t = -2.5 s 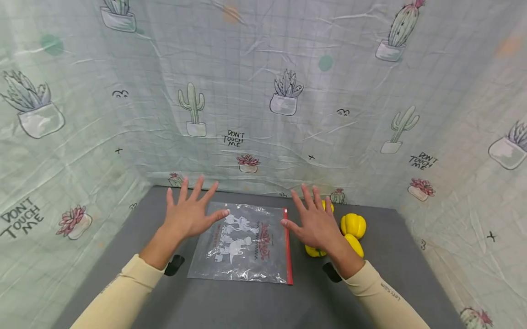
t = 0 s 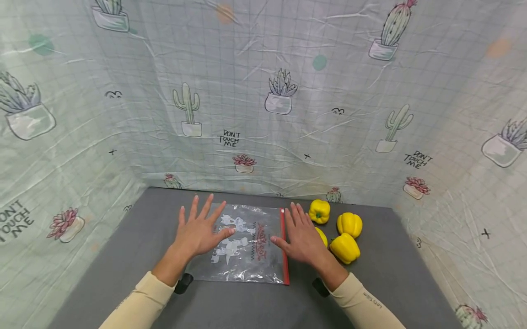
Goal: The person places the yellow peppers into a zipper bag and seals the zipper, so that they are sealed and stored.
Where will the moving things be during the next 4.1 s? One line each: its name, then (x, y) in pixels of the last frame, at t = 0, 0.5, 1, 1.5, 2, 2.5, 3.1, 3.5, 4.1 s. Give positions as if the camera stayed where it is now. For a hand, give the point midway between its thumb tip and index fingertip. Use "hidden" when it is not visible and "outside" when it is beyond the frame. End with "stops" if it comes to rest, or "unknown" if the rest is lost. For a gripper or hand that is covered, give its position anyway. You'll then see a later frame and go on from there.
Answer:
right hand: (278, 224) (277, 229) (276, 231) (274, 234) (272, 237) (271, 241) (271, 245) unknown

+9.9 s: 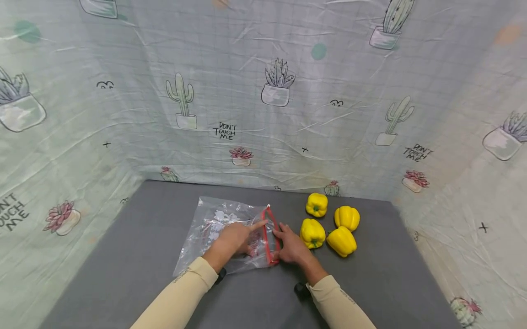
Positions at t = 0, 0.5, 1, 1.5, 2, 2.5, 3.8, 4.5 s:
left hand: (258, 239) (262, 228) (260, 236) (248, 234) stops
right hand: (270, 243) (271, 243) (270, 243) (270, 243) (270, 242) (270, 242) (273, 231) (280, 225)

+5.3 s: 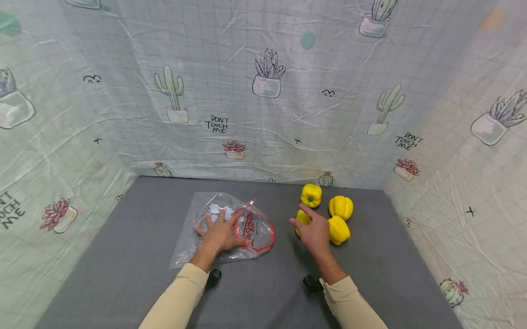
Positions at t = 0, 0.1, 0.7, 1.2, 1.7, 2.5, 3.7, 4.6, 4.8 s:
yellow bell pepper: (306, 223) (306, 223) (305, 222) (303, 221) (303, 220) (299, 220) (294, 220) (290, 219) (289, 219)
right hand: (294, 213) (295, 213) (302, 218) (302, 217) (304, 219) (299, 219) (292, 219) (289, 219) (288, 218)

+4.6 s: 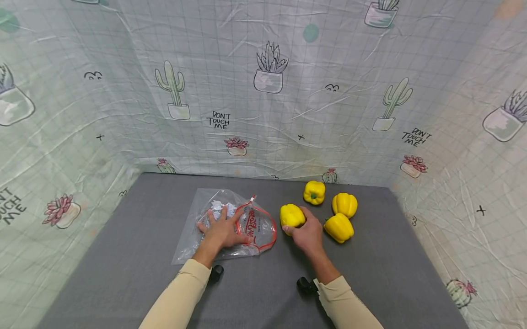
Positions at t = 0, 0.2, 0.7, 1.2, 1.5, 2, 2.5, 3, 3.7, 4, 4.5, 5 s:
yellow bell pepper: (292, 218) (291, 217) (288, 215) (282, 214) (278, 214) (271, 218) (265, 220) (263, 221) (264, 221) (263, 221) (262, 219) (257, 217)
right hand: (291, 217) (290, 217) (287, 216) (282, 214) (278, 215) (270, 218) (265, 221) (261, 222) (261, 223) (260, 222) (261, 220) (258, 217)

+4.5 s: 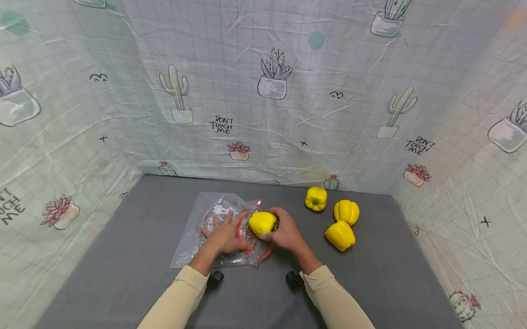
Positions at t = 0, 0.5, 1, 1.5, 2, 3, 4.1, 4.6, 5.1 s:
clear zipper bag with red seal: (222, 228) (218, 228) (215, 230) (215, 229) (214, 228) stops
yellow bell pepper: (263, 224) (258, 222) (256, 220) (256, 220) (253, 219) (248, 217) (245, 217) stops
left hand: (246, 229) (245, 228) (246, 226) (246, 224) (245, 222) (243, 219) stops
right hand: (262, 225) (259, 222) (259, 221) (258, 221) (254, 218) (252, 211) (247, 214) (244, 215) (254, 213)

